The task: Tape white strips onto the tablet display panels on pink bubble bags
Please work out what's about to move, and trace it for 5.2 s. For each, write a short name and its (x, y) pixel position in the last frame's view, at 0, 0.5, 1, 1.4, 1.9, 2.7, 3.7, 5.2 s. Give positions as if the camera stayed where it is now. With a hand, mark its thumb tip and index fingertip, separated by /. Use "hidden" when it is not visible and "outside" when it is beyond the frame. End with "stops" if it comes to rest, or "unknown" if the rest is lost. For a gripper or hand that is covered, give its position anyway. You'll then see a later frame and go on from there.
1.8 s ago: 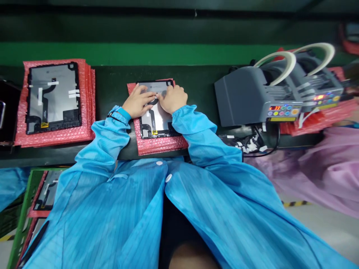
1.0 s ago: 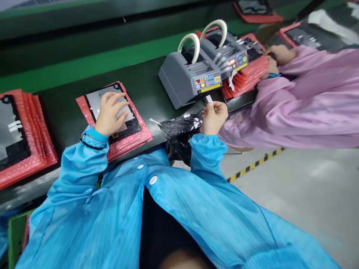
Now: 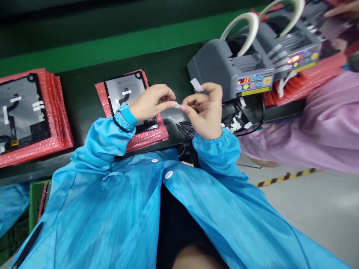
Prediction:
tablet display panel on pink bubble bag: (131, 106) (131, 106) (131, 106) (131, 106) (131, 106) (131, 106) (131, 106) (26, 118)
white tape strip: (213, 87) (166, 79) (160, 85) (159, 86) (161, 85) (147, 99) (149, 99) (37, 107)
white tape strip: (177, 106) (156, 100) (151, 103) (151, 103) (151, 104) (38, 111) stops
left hand: (175, 103)/(171, 103) (150, 98)/(147, 102) (145, 101)/(144, 104) (146, 101)/(144, 103) (147, 103)/(142, 100) (141, 96)/(141, 99) (143, 99)/(140, 101) outside

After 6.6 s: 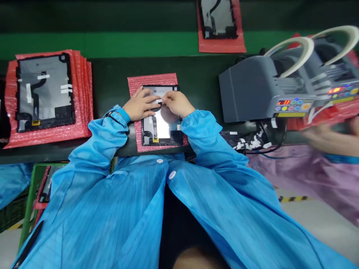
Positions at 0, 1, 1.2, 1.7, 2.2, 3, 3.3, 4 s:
tablet display panel on pink bubble bag: (219, 19) (219, 19) (219, 19) (191, 7) (186, 16) (158, 109) stops
white tape strip: hidden hidden hidden hidden hidden (279, 123) (282, 124) (157, 94)
left hand: (156, 114)/(159, 108) (155, 114)/(160, 104) (155, 114)/(159, 105) (154, 106)/(156, 98) (137, 75)/(136, 73) (149, 105)/(149, 102) (156, 109)/(156, 103) (157, 115)/(157, 103)
right hand: (161, 99)/(162, 104) (165, 99)/(171, 94) (180, 87)/(183, 81) (200, 20)/(202, 28) (206, 30)/(200, 36) (276, 122)/(252, 129) (277, 118)/(260, 124) (160, 92)/(159, 97)

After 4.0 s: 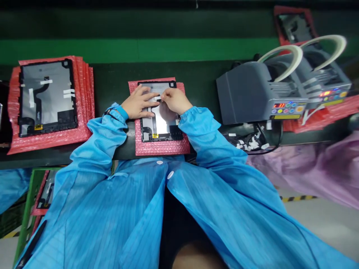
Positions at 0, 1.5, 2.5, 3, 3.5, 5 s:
white tape strip: hidden (277, 123) (257, 102) (210, 97) (193, 95) (179, 106)
white tape strip: hidden hidden (220, 117) (188, 114) (177, 111) (176, 112)
left hand: (158, 118)/(158, 106) (161, 108)/(161, 99) (212, 119)/(203, 112) (185, 111)/(179, 114) (174, 108)/(168, 111) unknown
right hand: (160, 96)/(159, 101) (288, 121)/(271, 130) (223, 116)/(239, 108) (189, 110)/(203, 102) (177, 107)/(187, 97) (180, 102)/(182, 107)

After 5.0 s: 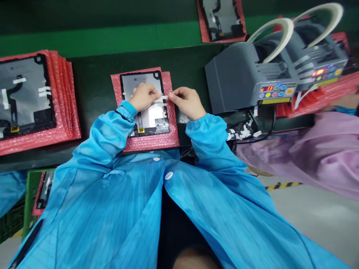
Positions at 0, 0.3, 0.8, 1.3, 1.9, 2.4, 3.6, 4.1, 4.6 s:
tablet display panel on pink bubble bag: (222, 18) (222, 18) (222, 18) (222, 18) (222, 18) (222, 18) (222, 18) (163, 6) outside
right hand: (165, 94)/(169, 99) (161, 96)/(165, 99) (163, 98)/(164, 101) (166, 98)/(165, 100) (170, 101)/(169, 101) (166, 90)/(167, 92) (36, 75)/(28, 65) unknown

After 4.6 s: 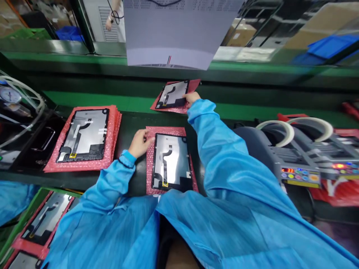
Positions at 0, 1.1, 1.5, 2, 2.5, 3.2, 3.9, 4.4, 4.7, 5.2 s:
tablet display panel on pink bubble bag: (173, 96) (172, 157) stops
white tape strip: hidden (286, 195) (299, 197) (176, 146) (171, 146) (173, 145) (173, 145) (173, 145) (173, 145) hidden
white tape strip: hidden hidden hidden hidden hidden hidden (300, 195) (322, 196) (290, 179) (218, 151)
white tape strip: hidden hidden hidden hidden hidden hidden hidden (286, 185) (251, 181) (202, 163)
left hand: (152, 139)/(150, 133) (153, 170)/(149, 159) (166, 148)/(167, 148) (167, 160)/(170, 153) (170, 158)/(173, 148) (170, 156)/(169, 145) (179, 156)/(179, 146) (191, 159)/(186, 153) (219, 170)/(209, 162) (197, 158)/(190, 159)
right hand: (181, 96)/(182, 95) (257, 184)/(252, 193) (294, 199)/(294, 204) (177, 146)/(180, 149) (175, 145)/(174, 147) (227, 161)/(225, 169) (317, 204)/(291, 200) (300, 188)/(306, 195) (253, 180)/(273, 179) (203, 160)/(217, 157)

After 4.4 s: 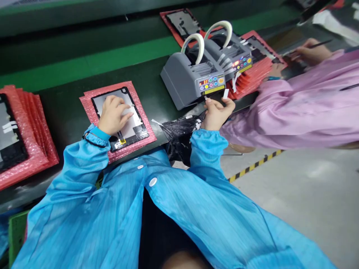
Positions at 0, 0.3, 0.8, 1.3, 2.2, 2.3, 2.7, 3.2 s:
white tape strip: (225, 93) (201, 90) (151, 92) (145, 97) (140, 106) (138, 108) stops
white tape strip: (206, 98) (178, 106) (141, 111) (138, 114) stops
left hand: (133, 113)/(131, 109) (153, 110)/(148, 107) (139, 109)/(136, 114) (135, 112)/(132, 116) (130, 108)/(128, 107) (131, 107)/(130, 108) (130, 110)/(131, 113) (131, 110)/(131, 113)
right hand: (213, 94)/(219, 98) (179, 104)/(193, 97) (141, 108)/(153, 99) (137, 111)/(146, 102) (137, 106)/(145, 107) (135, 106)/(142, 110) (135, 106)/(141, 109) (137, 109)/(139, 111)

